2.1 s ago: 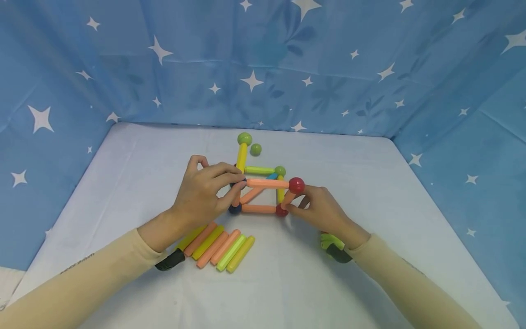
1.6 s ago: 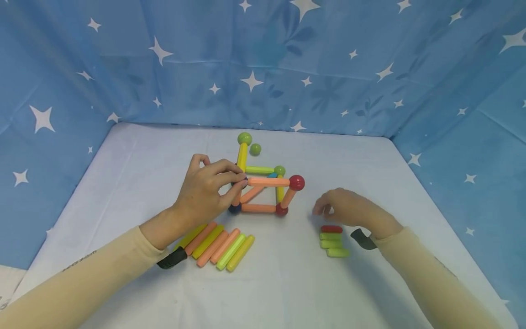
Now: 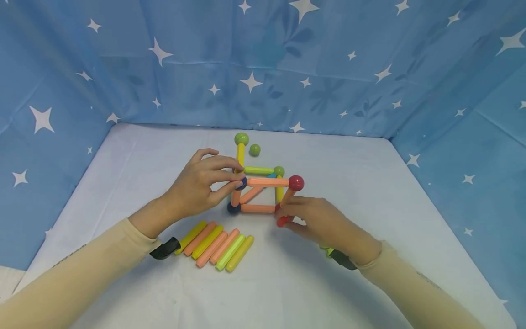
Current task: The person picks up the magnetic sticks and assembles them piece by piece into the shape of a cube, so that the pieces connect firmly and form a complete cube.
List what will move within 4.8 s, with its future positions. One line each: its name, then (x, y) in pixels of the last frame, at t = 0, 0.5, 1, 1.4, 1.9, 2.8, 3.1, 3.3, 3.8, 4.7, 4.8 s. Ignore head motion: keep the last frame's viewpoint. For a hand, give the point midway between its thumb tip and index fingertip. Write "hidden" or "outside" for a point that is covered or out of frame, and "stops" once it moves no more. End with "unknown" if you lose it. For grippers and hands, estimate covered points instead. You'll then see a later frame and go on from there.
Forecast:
short red magnetic stick: (284, 221) (247, 206) stops
long yellow magnetic stick: (240, 253) (240, 253) (240, 253) (240, 253) (240, 262) (270, 209) (270, 204) (269, 203) (269, 221) (265, 201) (265, 201)
right hand: (285, 225) (251, 207) (251, 203) (253, 229) (253, 258) (270, 211) (269, 205) (268, 204) (268, 222) (275, 203) (275, 202)

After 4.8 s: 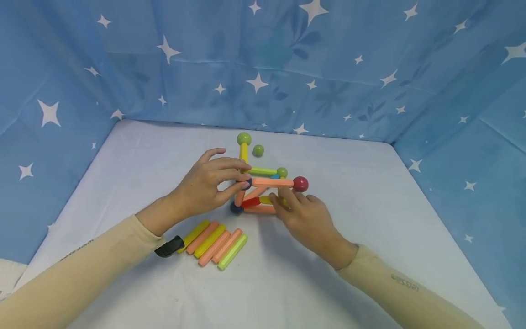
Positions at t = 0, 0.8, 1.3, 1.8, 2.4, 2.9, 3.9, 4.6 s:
magnetic stick cube frame: (266, 183) (268, 184) (268, 183) (266, 183) (266, 184) (266, 185) (273, 189) (278, 185)
left hand: (251, 186) (252, 186) (252, 185) (251, 183) (249, 183) (244, 178) (250, 150) (270, 194)
right hand: (280, 202) (286, 199) (294, 185) (288, 199) (285, 198) (285, 217) (300, 223) (260, 242)

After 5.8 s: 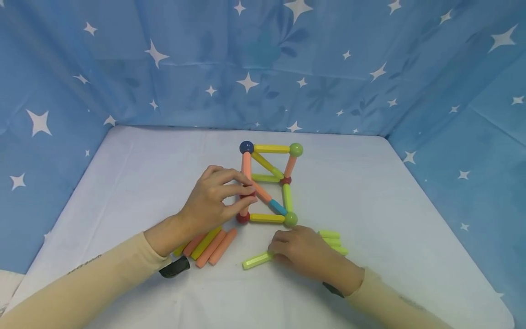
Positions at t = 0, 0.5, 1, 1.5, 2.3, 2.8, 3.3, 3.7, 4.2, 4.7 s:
magnetic stick cube frame: (268, 185) (269, 184) (269, 183) (269, 183) (251, 180) stops
long lime magnetic stick: (261, 260) (280, 196) (275, 193) (277, 193) (256, 189) stops
green magnetic ball: (251, 148) (251, 148) (251, 148) (251, 148) (251, 148) (251, 148) (254, 150) (267, 151) (281, 156) (295, 181)
left hand: (259, 198) (260, 197) (265, 197) (265, 196) (244, 192) stops
right hand: (278, 256) (297, 202) (292, 198) (302, 173) (278, 174) (272, 155) (271, 156) (279, 155) (283, 160) (301, 181)

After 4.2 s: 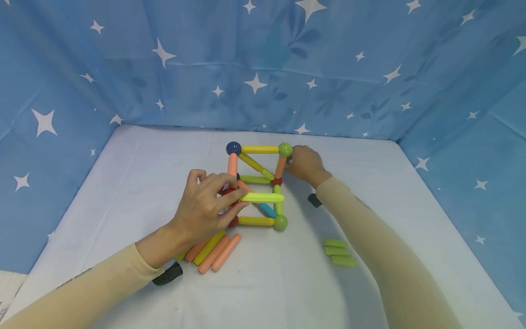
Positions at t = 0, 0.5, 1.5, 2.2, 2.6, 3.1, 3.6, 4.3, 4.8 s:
green magnetic ball: (289, 162) (303, 188) (296, 199) stops
long orange magnetic stick: (226, 252) (226, 252) (226, 252) (226, 252) (225, 255) (236, 265) (290, 225) (283, 218) (283, 217)
right hand: (290, 163) (308, 186) (301, 200) (265, 255) (239, 254) (246, 265) (292, 233) (284, 223) (286, 223)

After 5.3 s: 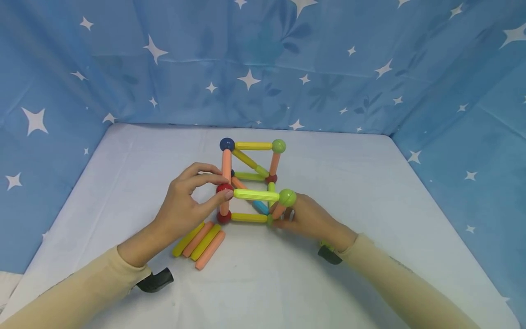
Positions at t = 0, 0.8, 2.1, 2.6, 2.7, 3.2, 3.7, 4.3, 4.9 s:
magnetic stick cube frame: (251, 183) (265, 182) stops
long lime magnetic stick: (256, 195) (274, 195) stops
green magnetic ball: (288, 197) (305, 196) stops
long orange magnetic stick: (279, 211) (294, 209) stops
short lime magnetic stick: (330, 237) (330, 237) (267, 237) (251, 212) stops
long orange magnetic stick: (210, 249) (210, 249) (210, 249) (210, 249) (210, 249) (210, 249) (210, 253) (232, 265) (263, 258)
left hand: (233, 192) (252, 192) stops
right hand: (276, 223) (297, 220) (273, 238) (260, 214) (260, 212) (263, 236) (222, 249) (248, 260) (279, 256)

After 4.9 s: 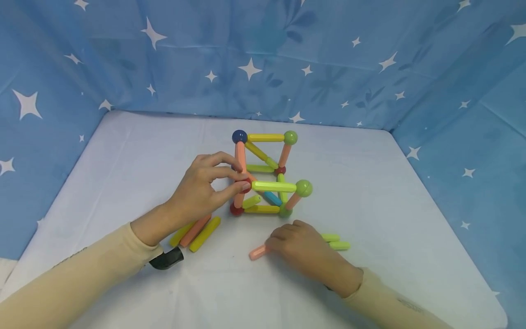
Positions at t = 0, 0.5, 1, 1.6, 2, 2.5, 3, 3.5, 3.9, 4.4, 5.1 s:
long orange magnetic stick: (262, 250) (271, 203) (268, 200) (268, 228) (275, 243) (280, 227) (278, 205) (277, 198) (276, 198) (280, 196) (282, 193)
left hand: (252, 188) (251, 188) (251, 187) (252, 186) (252, 187) (252, 187) (254, 185) (256, 184) (256, 185) (272, 186) (279, 185)
right hand: (277, 249) (287, 207) (282, 203) (283, 231) (285, 248) (279, 235) (277, 210) (275, 203) (276, 203) (275, 200) (274, 198)

